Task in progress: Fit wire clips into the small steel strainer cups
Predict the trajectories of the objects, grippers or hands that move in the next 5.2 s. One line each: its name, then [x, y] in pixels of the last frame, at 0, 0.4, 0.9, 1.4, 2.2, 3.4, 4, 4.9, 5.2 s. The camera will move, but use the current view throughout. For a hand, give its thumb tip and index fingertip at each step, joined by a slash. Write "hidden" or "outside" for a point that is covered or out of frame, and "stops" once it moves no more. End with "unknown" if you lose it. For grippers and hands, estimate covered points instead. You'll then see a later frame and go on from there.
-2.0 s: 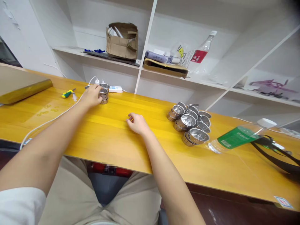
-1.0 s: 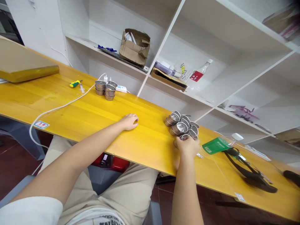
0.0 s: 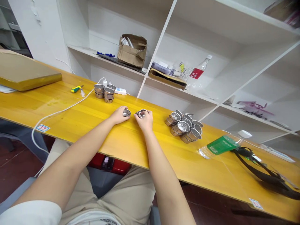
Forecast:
small steel strainer cup: [141, 114] [141, 113] [139, 112] [135, 111] [135, 112] [132, 112] [116, 105] [115, 110] [115, 110]
small steel strainer cup: [126, 113] [126, 113] [124, 111] [124, 111] [124, 111] [124, 111] [124, 111] [129, 111] [131, 107]
thin curved wire clip: hidden hidden hidden hidden hidden [148, 111] [132, 120] [128, 127] [128, 127]
left hand: [130, 117]/[129, 109] [129, 117]/[129, 108] [136, 120]/[139, 106] [134, 114]/[134, 105] [134, 115]/[135, 106] [136, 116]/[133, 105] [121, 108]/[118, 103] [128, 116]/[125, 114] [129, 114]/[130, 109]
right hand: [135, 114]/[140, 114] [134, 112]/[138, 114] [136, 109]/[139, 116] [128, 114]/[133, 114] [130, 112]/[133, 118] [153, 105]/[149, 110] [133, 114]/[131, 117] [131, 117]/[130, 117] [133, 113]/[134, 108]

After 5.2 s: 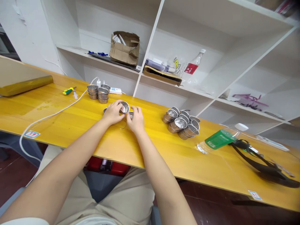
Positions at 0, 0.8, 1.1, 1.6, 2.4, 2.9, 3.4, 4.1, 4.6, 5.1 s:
small steel strainer cup: [123, 108] [128, 115] [129, 117] [120, 106] [113, 108] [114, 108] [114, 108] [111, 110] stops
small steel strainer cup: [131, 115] [131, 115] [131, 115] [131, 115] [131, 115] [131, 115] [131, 116] [132, 112] [126, 112] [126, 114]
thin curved wire clip: hidden hidden hidden [141, 112] [126, 126] stops
left hand: [124, 114]/[125, 109] [129, 120]/[130, 115] [130, 121]/[132, 115] [125, 110]/[121, 103] [116, 112]/[115, 105] [117, 112]/[115, 103] [118, 111]/[115, 103] [113, 103]/[114, 96] [126, 115]/[130, 106] [129, 118]/[132, 108]
right hand: [128, 113]/[129, 108] [126, 113]/[130, 120] [128, 112]/[135, 118] [144, 103]/[142, 110] [128, 119]/[127, 121] [128, 122]/[128, 122] [130, 116]/[132, 115] [129, 116]/[128, 117] [122, 114]/[122, 116] [127, 110]/[130, 118]

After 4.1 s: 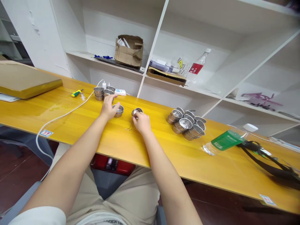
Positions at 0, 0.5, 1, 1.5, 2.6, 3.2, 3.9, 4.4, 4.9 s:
small steel strainer cup: [137, 112] [131, 113] [132, 114] [132, 116] [119, 106] [119, 105] [118, 107] stops
thin curved wire clip: hidden hidden hidden hidden [138, 113] hidden hidden hidden [134, 124]
left hand: [119, 104]/[119, 97] [131, 115]/[135, 107] [134, 118]/[137, 109] [134, 120]/[136, 111] [123, 109]/[120, 100] [124, 107]/[123, 102] [123, 107]/[121, 102] [124, 107]/[123, 103] [112, 96]/[114, 96]
right hand: [134, 117]/[133, 117] [127, 114]/[127, 116] [132, 110]/[135, 118] [132, 109]/[137, 117] [138, 113]/[135, 114] [137, 117]/[136, 119] [135, 121]/[135, 121] [134, 121]/[135, 121] [136, 119]/[136, 120]

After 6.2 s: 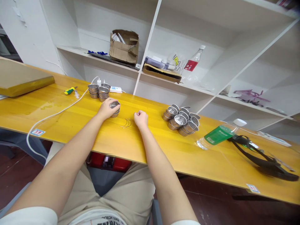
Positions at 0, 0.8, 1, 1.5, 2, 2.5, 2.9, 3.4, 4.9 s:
small steel strainer cup: [114, 106] [114, 107] [113, 107] [113, 107] [113, 107] [113, 106] [114, 105] [114, 103] [126, 112]
thin curved wire clip: [130, 123] [130, 123] [130, 123] [130, 123] [132, 123] [136, 114] [137, 111] [132, 113] hidden
left hand: [119, 106]/[119, 102] [116, 103]/[115, 99] [112, 100]/[111, 97] [99, 94]/[99, 101] [101, 98]/[98, 105] [116, 104]/[111, 99] [119, 109]/[113, 100] [119, 107]/[113, 95] [130, 116]/[131, 106]
right hand: [136, 115]/[138, 117] [134, 115]/[135, 118] [132, 119]/[134, 120] [132, 122]/[132, 122] [134, 121]/[134, 122] [136, 115]/[136, 115] [135, 112]/[134, 111] [131, 108]/[132, 111] [132, 103]/[131, 114]

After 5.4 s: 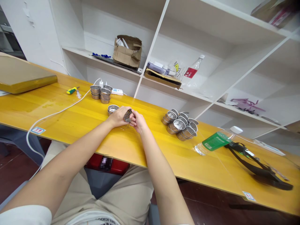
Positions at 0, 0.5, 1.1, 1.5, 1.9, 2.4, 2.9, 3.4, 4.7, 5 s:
small steel strainer cup: [112, 109] [112, 109] [112, 109] [112, 109] [112, 109] [112, 109] [112, 109] [116, 109] [118, 108] [123, 111]
small steel strainer cup: [127, 116] [128, 116] [128, 116] [128, 116] [128, 114] [129, 115] [97, 104] [96, 109] stops
thin curved wire clip: [127, 126] [127, 126] [127, 126] [127, 126] [127, 126] [127, 126] [127, 126] [127, 125] [133, 114] [137, 109]
left hand: [131, 120]/[132, 110] [130, 121]/[132, 112] [130, 121]/[131, 113] [132, 122]/[131, 114] [130, 119]/[130, 108] [130, 119]/[134, 110] [105, 105]/[98, 98] [120, 111]/[118, 105] [121, 112]/[120, 100] [125, 117]/[124, 103]
right hand: [132, 108]/[131, 116] [131, 108]/[132, 116] [131, 108]/[132, 116] [131, 108]/[131, 117] [130, 112]/[133, 114] [133, 113]/[134, 115] [133, 111]/[131, 115] [128, 125]/[131, 127] [133, 113]/[133, 113] [136, 106]/[136, 110]

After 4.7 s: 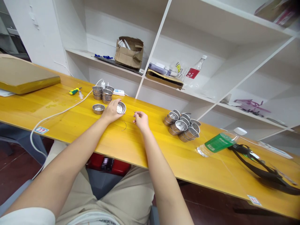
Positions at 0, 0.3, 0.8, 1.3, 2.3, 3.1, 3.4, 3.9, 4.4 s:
small steel strainer cup: [120, 108] [125, 111] [126, 114] [127, 115] [129, 118] [130, 118] [129, 115] [129, 112] [101, 104]
thin curved wire clip: [135, 115] [138, 109] [133, 113] [133, 115] hidden hidden hidden hidden hidden
left hand: [123, 113]/[121, 100] [127, 117]/[126, 104] [128, 120]/[129, 107] [128, 120]/[130, 108] [131, 123]/[134, 112] [132, 123]/[134, 112] [131, 120]/[132, 109] [128, 117]/[130, 104] [106, 106]/[100, 98]
right hand: [135, 113]/[134, 114] [138, 107]/[137, 110] [134, 109]/[135, 113] [134, 110]/[135, 113] [133, 111]/[136, 117] stops

